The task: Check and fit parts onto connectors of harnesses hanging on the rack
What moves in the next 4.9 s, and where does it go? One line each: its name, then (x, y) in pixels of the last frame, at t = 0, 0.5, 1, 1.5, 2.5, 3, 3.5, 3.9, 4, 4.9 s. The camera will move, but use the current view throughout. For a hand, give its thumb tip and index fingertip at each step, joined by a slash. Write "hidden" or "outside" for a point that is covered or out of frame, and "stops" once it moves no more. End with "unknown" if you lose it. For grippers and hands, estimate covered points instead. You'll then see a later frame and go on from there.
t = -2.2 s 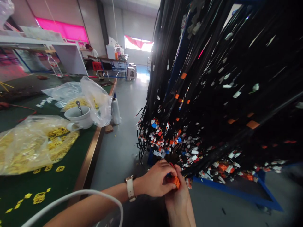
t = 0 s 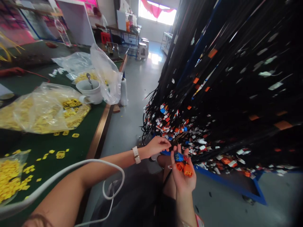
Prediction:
black harness with blue and orange connectors: (183, 164) (189, 165) (189, 165) (189, 166) (195, 165) (190, 159) (185, 162) (183, 161) (185, 161) (195, 170)
small yellow clip: hidden hidden hidden (92, 131) (187, 169) (185, 163) hidden hidden hidden hidden
left hand: (171, 146)/(172, 148) (163, 150)/(165, 149) unknown
right hand: (189, 158)/(187, 150) (194, 160)/(192, 153) (193, 161)/(192, 153) (191, 159)/(192, 154) (191, 156)/(191, 151) (186, 150)/(187, 146) (186, 153)/(186, 146) (185, 154)/(184, 146) (186, 154)/(184, 145) (195, 164)/(193, 151)

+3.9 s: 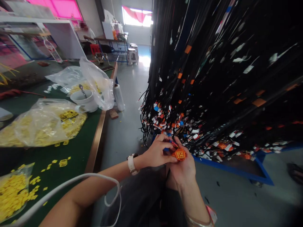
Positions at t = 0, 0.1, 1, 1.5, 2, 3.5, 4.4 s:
black harness with blue and orange connectors: (178, 151) (179, 151) (186, 156) (185, 165) outside (179, 168) (199, 129)
left hand: (178, 163)/(176, 153) (178, 161)/(177, 152) (180, 153)/(179, 156) (179, 142)/(178, 152) (220, 139)/(218, 143) (245, 148)/(236, 129) (223, 132)/(219, 125)
right hand: (179, 145)/(177, 137) (179, 144)/(177, 136) (185, 151)/(182, 140) (186, 160)/(182, 148) outside/(168, 223) (174, 175)/(167, 167) unknown

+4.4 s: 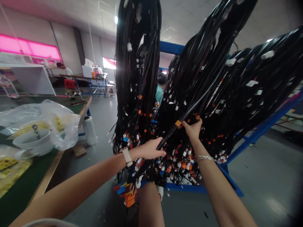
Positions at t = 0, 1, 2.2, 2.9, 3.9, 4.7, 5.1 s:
black harness with blue and orange connectors: (151, 154) (155, 149) (148, 153) (145, 147) (163, 128) (168, 127) (167, 125)
bunch of black harnesses with orange tape: hidden (201, 115) (205, 120) (201, 122) (183, 111) (183, 114) (177, 114)
left hand: (166, 154)/(165, 148) (160, 150)/(160, 149) (149, 160)/(151, 157) (147, 159)/(148, 154) (182, 118)/(179, 105) (181, 120)/(179, 119) (179, 120)/(178, 116)

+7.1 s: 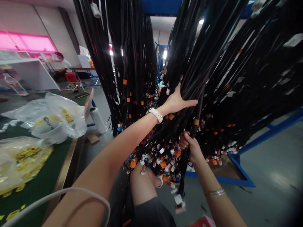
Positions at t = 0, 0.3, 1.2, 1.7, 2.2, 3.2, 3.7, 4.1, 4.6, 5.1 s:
bunch of black harnesses with orange tape: (193, 110) (184, 116) (180, 128) (171, 154) (164, 151) (163, 155) (159, 155) (161, 153) (163, 150) (167, 150)
left hand: (197, 101)/(185, 84) (175, 112)/(172, 98) (158, 174)/(162, 171) (142, 184)/(153, 176) (145, 162)/(152, 158) (128, 167)/(133, 156) outside (22, 207)/(23, 208) (18, 208)/(24, 206) (101, 160)/(104, 163)
right hand: (185, 133)/(186, 136) (177, 128)/(179, 131) (179, 134)/(180, 137) (166, 162)/(163, 151) (160, 160)/(156, 148) (161, 161)/(166, 156) (160, 156)/(162, 152) unknown

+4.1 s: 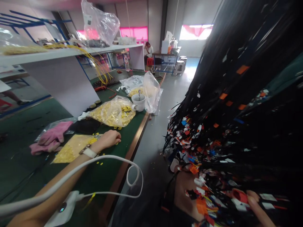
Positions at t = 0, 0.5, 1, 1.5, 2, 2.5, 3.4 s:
bunch of black harnesses with orange tape: (249, 195) (264, 199) (281, 210) (290, 214) (281, 206) (282, 211) (280, 210)
left hand: (119, 141)/(119, 141) (117, 139)/(119, 140) (178, 150)/(177, 154) (244, 191)/(253, 202) (244, 179)/(249, 181) (244, 197)/(241, 194) (246, 199)/(242, 198)

